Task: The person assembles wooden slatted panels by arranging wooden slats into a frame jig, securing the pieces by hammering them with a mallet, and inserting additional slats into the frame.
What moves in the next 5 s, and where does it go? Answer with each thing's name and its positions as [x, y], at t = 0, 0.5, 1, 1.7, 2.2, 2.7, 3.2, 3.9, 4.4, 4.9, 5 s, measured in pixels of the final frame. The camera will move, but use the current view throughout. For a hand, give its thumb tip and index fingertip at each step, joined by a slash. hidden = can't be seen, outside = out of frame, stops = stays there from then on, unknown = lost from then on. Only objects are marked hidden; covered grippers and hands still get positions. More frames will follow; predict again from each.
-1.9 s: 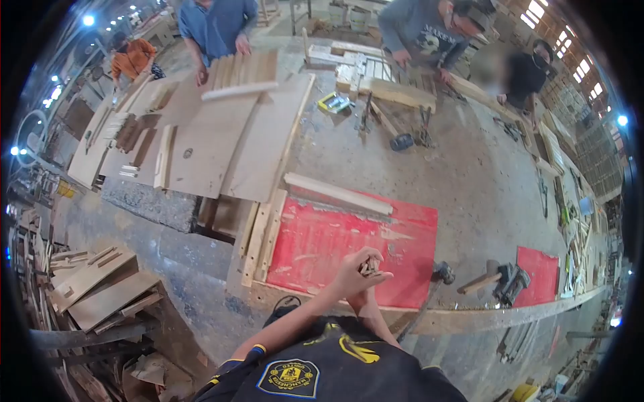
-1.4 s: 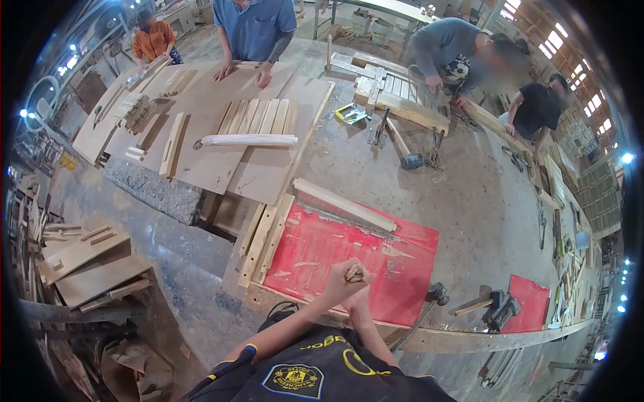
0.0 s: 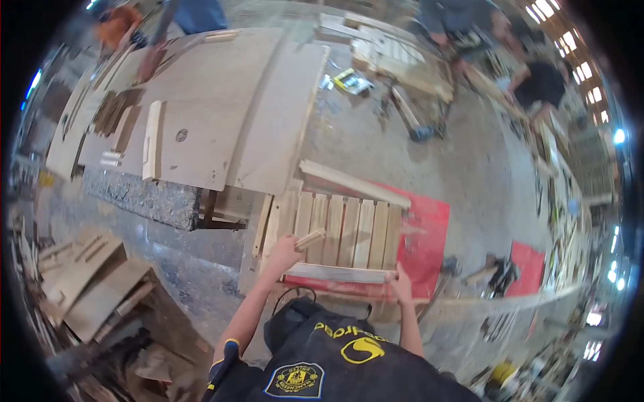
bundle of thin wooden spacer strips: [308, 240] [320, 281] [283, 224] [288, 217] [271, 231] [314, 234] [307, 227] [332, 229] [344, 234] [371, 257] [376, 257]
slatted wooden panel with pale rail: [344, 238] [347, 255] stops
left hand: [300, 250]/[298, 245] [312, 289]/[311, 277] [296, 232]/[291, 231] [300, 220]/[295, 221] [284, 231]/[280, 231] [322, 240]/[319, 241] [317, 233]/[313, 236] [338, 231]/[341, 237] [352, 234]/[354, 237] [378, 256]/[381, 262] [384, 252]/[388, 258]
right hand: [388, 273]/[397, 264] [382, 280]/[395, 277] [309, 251]/[313, 252] [303, 247]/[308, 250] [317, 257]/[321, 258] [318, 257]/[323, 261] [330, 265]/[335, 273] [344, 270]/[348, 275] [363, 258]/[366, 263] [373, 277]/[370, 277] [384, 269]/[383, 269]

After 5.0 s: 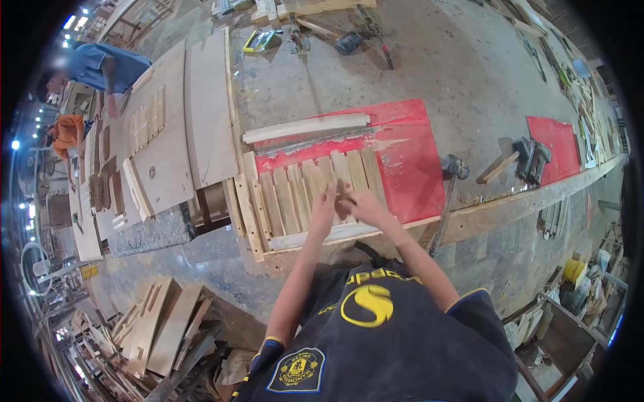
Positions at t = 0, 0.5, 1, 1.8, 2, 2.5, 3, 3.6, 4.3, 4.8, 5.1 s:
bundle of thin wooden spacer strips: [327, 193] [317, 197] [319, 203] [325, 200] [337, 196] hidden hidden hidden hidden hidden hidden
curved wooden rail: [307, 127] [307, 127] [307, 127] [307, 127] [307, 127] [307, 127] [307, 127] [303, 134] [308, 153] [297, 156] [291, 158]
long-handled black mallet: [450, 187] [450, 187] [450, 187] [450, 187] [450, 187] [450, 187] [450, 187] [451, 188] [322, 138] [266, 141] [264, 123]
left hand: [332, 185]/[346, 187] [325, 200]/[333, 204] [325, 199]/[334, 205] [329, 198]/[339, 206] [339, 191]/[348, 199] [363, 188]/[358, 179] [295, 149]/[286, 136] [298, 140]/[296, 123] [309, 161]/[304, 145] [319, 158]/[312, 148] [315, 151]/[305, 144]
right hand: [344, 202]/[347, 203] [357, 209]/[363, 211] [367, 204]/[375, 199] [359, 211]/[362, 210] [356, 203]/[357, 205] [376, 199]/[378, 198] [369, 207]/[379, 206] [439, 194]/[452, 196] [328, 150]/[329, 150] [262, 145]/[268, 137] [266, 135]/[271, 126]

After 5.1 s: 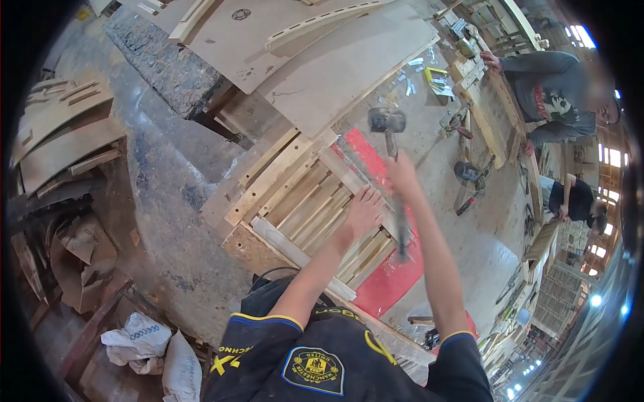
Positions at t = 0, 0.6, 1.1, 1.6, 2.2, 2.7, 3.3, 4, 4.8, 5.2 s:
bundle of thin wooden spacer strips: hidden hidden hidden hidden hidden hidden hidden hidden [355, 269] [344, 254]
slatted wooden panel with pale rail: [322, 224] [322, 224] [322, 224] [322, 224] [322, 224] [322, 224] [336, 232] [371, 274] [507, 114] [507, 114]
curved wooden rail: [357, 187] [368, 202] [368, 202] [368, 202] [367, 201] [366, 202] [364, 199] [387, 229] [470, 258] [470, 258]
long-handled black mallet: [391, 153] [405, 174] [440, 214] [421, 245] [594, 250] [453, 256] [375, 309] [405, 315] [385, 304] [385, 304]
left hand: [382, 213]/[381, 198] [375, 265]/[382, 243] [370, 271]/[374, 250] [372, 263]/[375, 244] [336, 160]/[344, 156] [337, 171]/[345, 159] [352, 205]/[364, 188] [401, 251]/[394, 231] [354, 276]/[350, 270] [322, 232]/[315, 201]
right hand: [381, 162]/[388, 160] [398, 179]/[398, 178] [430, 217]/[431, 218] [425, 244]/[430, 238] [571, 220]/[570, 216] [428, 272]/[435, 270] [366, 312]/[366, 313] [408, 300]/[406, 296] [448, 298]/[447, 291] [371, 263]/[392, 267]

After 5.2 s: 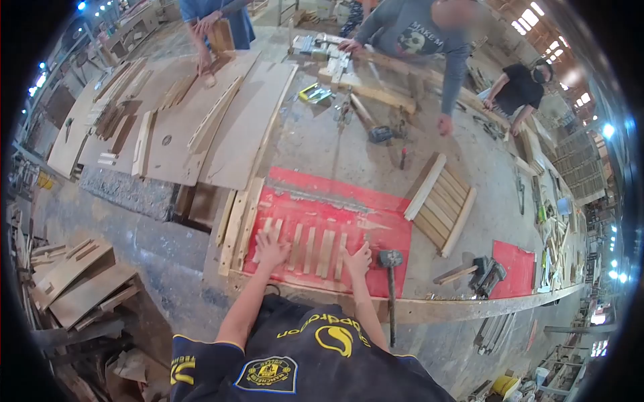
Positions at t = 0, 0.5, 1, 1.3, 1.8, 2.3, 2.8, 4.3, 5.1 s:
bundle of thin wooden spacer strips: [305, 248] [287, 237] [293, 238] [294, 232] [296, 235] [302, 234] [299, 237] [268, 284] [270, 307]
curved wooden rail: [213, 113] [213, 113] [213, 111] [246, 141] [312, 204] [320, 184] [321, 186] [316, 190] [316, 190]
left hand: [288, 246]/[270, 227] [237, 222]/[235, 220] [195, 144]/[184, 138] [268, 161]/[270, 163] [351, 210]/[350, 213] [313, 189]/[323, 174] [318, 189]/[324, 176] [295, 254]/[290, 251] [292, 308]/[294, 299]
right hand: [342, 248]/[367, 242] [270, 249]/[305, 231] [289, 256]/[318, 241] [289, 251]/[319, 237] [296, 250]/[324, 238] [294, 249]/[323, 238] [295, 254]/[317, 243] [278, 272]/[275, 269] [353, 294]/[367, 295]

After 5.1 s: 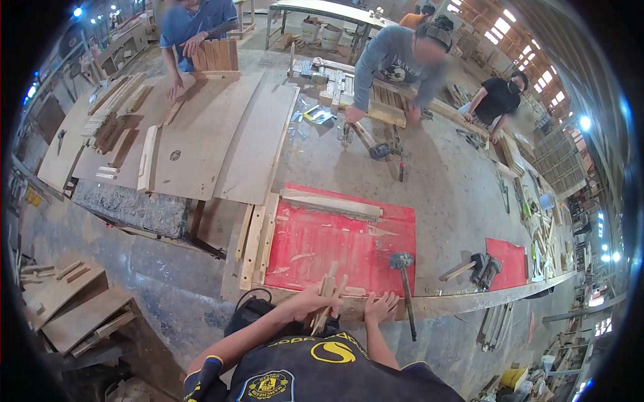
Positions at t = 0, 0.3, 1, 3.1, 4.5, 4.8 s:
bundle of thin wooden spacer strips: [328, 300] [332, 296] [330, 290] [335, 231] [220, 240] [206, 229]
slatted wooden panel with tan rail: [214, 59] [214, 59] [214, 59] [214, 59] [214, 59] [206, 146]
left hand: [341, 302]/[339, 295] [344, 303]/[345, 301] [341, 301]/[341, 297] [349, 237]/[342, 238] [230, 240]/[226, 243] [217, 233]/[212, 236]
right hand: [375, 294]/[387, 294] [375, 295]/[385, 295] [374, 295]/[384, 295] [372, 295]/[381, 297] [267, 133]/[272, 140] [243, 156]/[248, 159]

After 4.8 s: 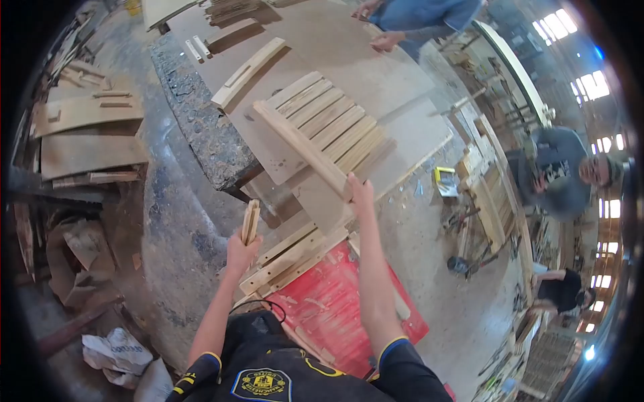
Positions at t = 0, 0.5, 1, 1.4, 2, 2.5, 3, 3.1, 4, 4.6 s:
bundle of thin wooden spacer strips: [251, 222] [311, 292] [298, 315] [331, 279] [309, 253] [327, 276] [345, 282] [350, 281] [352, 288] [369, 291]
slatted wooden panel with tan rail: [322, 131] [350, 326] [334, 320] [330, 312] stops
left hand: [259, 239]/[251, 232] [296, 299]/[303, 287] [287, 319]/[288, 308] [333, 290]/[329, 288] [318, 264]/[309, 254] [333, 284]/[325, 287] [340, 290]/[352, 277] [345, 292]/[351, 280] [348, 294]/[354, 284] [371, 301]/[366, 294]
right hand: [352, 177]/[353, 180] [349, 356]/[358, 354] [351, 349]/[356, 353] [317, 300]/[311, 302] [302, 295]/[299, 296] [324, 297]/[321, 297] [322, 303]/[321, 307] [331, 303]/[328, 304] [325, 311]/[326, 311] [351, 311]/[348, 313]

